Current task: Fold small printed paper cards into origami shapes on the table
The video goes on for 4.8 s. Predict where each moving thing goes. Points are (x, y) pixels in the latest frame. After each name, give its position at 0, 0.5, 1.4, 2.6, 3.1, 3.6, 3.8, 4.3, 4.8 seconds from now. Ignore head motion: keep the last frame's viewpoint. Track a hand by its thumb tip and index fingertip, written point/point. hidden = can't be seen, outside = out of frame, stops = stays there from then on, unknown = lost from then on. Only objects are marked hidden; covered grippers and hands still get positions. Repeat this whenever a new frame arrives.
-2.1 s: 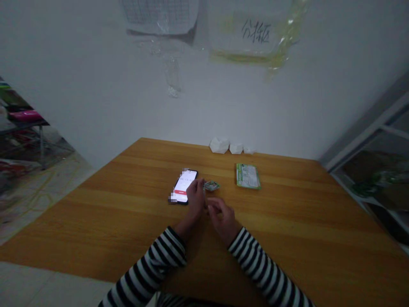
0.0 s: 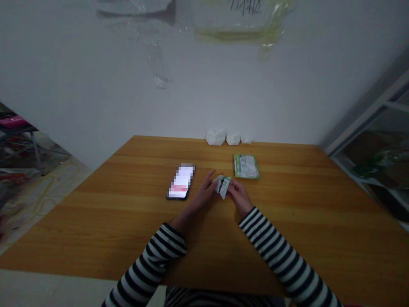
bunch of folded paper origami pieces: (219, 182) (217, 179) (224, 182) (208, 175) stops
left hand: (219, 180)/(218, 174) (219, 179)/(220, 172) (227, 186)/(230, 181) (212, 178)/(209, 170) (227, 178)/(230, 172) (234, 172)/(240, 169) (237, 175)/(241, 170) (234, 177)/(241, 171) (233, 176)/(240, 171)
right hand: (224, 184)/(224, 187) (229, 183)/(230, 188) (225, 187)/(229, 190) (237, 172)/(240, 168) (241, 173)/(241, 169) (238, 176)/(241, 169) stops

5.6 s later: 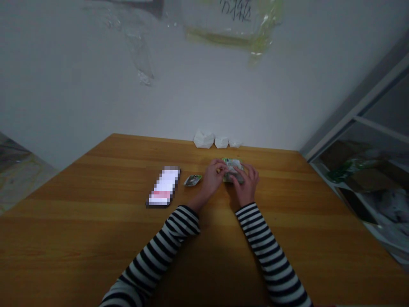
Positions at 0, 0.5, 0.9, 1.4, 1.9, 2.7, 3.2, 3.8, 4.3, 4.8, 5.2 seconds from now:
green and white printed paper card: (233, 169) (216, 183) (204, 200) (212, 187) (212, 189) (215, 189) (215, 189) (216, 190) (214, 190) (212, 190) (210, 188)
left hand: (226, 169)/(228, 171) (201, 172)/(201, 176) (207, 189)/(207, 182) (200, 182)/(208, 181) (204, 185)/(209, 181) (205, 187)/(211, 191) (205, 187)/(212, 191) (203, 187)/(212, 190) (202, 186)/(210, 190) (201, 184)/(207, 189) (200, 181)/(206, 186)
right hand: (232, 175)/(233, 169) (222, 190)/(223, 193) (220, 196)/(211, 198) (217, 191)/(217, 198) (217, 192)/(223, 202) (222, 192)/(226, 203) (222, 192)/(226, 204) (223, 192)/(227, 205) (226, 190)/(229, 188) (217, 193)/(217, 187) (216, 196)/(211, 197)

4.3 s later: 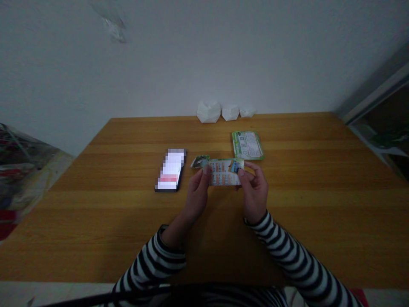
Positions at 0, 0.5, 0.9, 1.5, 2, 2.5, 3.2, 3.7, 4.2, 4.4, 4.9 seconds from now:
green and white printed paper card: (224, 172) (221, 172) (219, 170) (220, 165) (219, 167) (219, 180) (219, 175) (224, 173) stops
left hand: (209, 168)/(219, 171) (208, 166)/(217, 170) (206, 163)/(215, 167) (227, 173)/(225, 190) (212, 163)/(216, 166) (219, 173)/(220, 175) (220, 180)/(225, 167) (222, 177)/(230, 167) (220, 174)/(230, 172) stops
right hand: (239, 171)/(243, 168) (228, 175)/(228, 167) (227, 179)/(221, 179) (227, 175)/(231, 164) (226, 177)/(238, 157) (228, 188)/(222, 185) (227, 181)/(224, 183) (229, 172)/(236, 187) stops

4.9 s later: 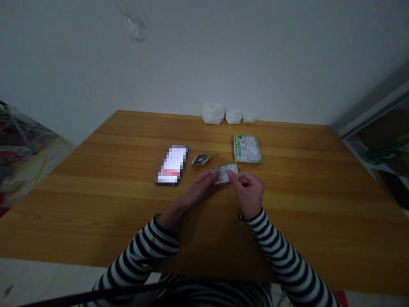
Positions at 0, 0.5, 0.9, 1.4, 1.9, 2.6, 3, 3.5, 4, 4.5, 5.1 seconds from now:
green and white printed paper card: (225, 174) (226, 181) (227, 173) (225, 175) (229, 174) (222, 177) (218, 172) (217, 172) (221, 174) (218, 169) (220, 181)
left hand: (219, 170)/(229, 172) (221, 176)/(229, 182) (224, 170)/(225, 178) (228, 175)/(226, 183) (224, 174)/(224, 185) (216, 168)/(212, 179) (211, 165)/(209, 174) (209, 162)/(207, 172) (220, 172)/(216, 185) (213, 166)/(215, 172) (218, 175)/(217, 183)
right hand: (230, 172)/(232, 184) (228, 178)/(227, 184) (230, 170)/(228, 180) (228, 173)/(225, 179) (231, 171)/(233, 183) (219, 177)/(220, 176) (219, 179)/(222, 166) (224, 177)/(222, 161) (223, 174)/(223, 165) (227, 172)/(225, 161) (228, 182)/(221, 173)

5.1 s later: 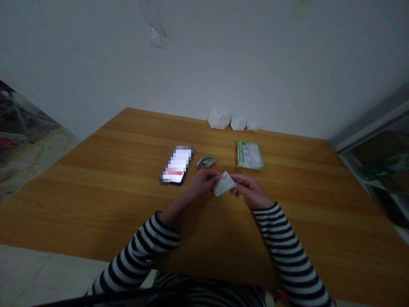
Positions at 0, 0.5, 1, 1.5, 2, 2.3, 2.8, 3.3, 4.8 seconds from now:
green and white printed paper card: (224, 183) (223, 185) (223, 196) (228, 189) (227, 184) (226, 185) (228, 186) (227, 188) (226, 178)
left hand: (223, 178)/(220, 185) (220, 179)/(222, 184) (221, 189)/(223, 196) (232, 186)/(226, 185) (227, 178)/(222, 182) (226, 178)/(220, 182) (227, 179)/(228, 178) (225, 183)/(227, 185) (220, 174)/(221, 178)
right hand: (232, 185)/(225, 176) (227, 187)/(223, 178) (227, 188)/(227, 187) (229, 182)/(233, 186) (231, 178)/(229, 180) (231, 178)/(230, 184) (232, 178)/(230, 184) (228, 180)/(231, 187) (220, 184)/(223, 182)

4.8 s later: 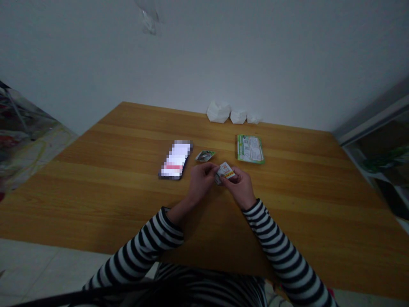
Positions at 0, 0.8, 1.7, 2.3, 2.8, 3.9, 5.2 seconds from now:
left hand: (219, 168)/(220, 172) (222, 168)/(223, 163) (225, 166)/(226, 166) (223, 166)/(226, 164) (229, 171)/(225, 185) (228, 172)/(225, 174) (222, 168)/(219, 171)
right hand: (219, 178)/(222, 176) (220, 178)/(218, 177) (229, 169)/(231, 176) (230, 167)/(234, 156) (226, 172)/(229, 156) (230, 170)/(232, 163) (226, 173)/(224, 178)

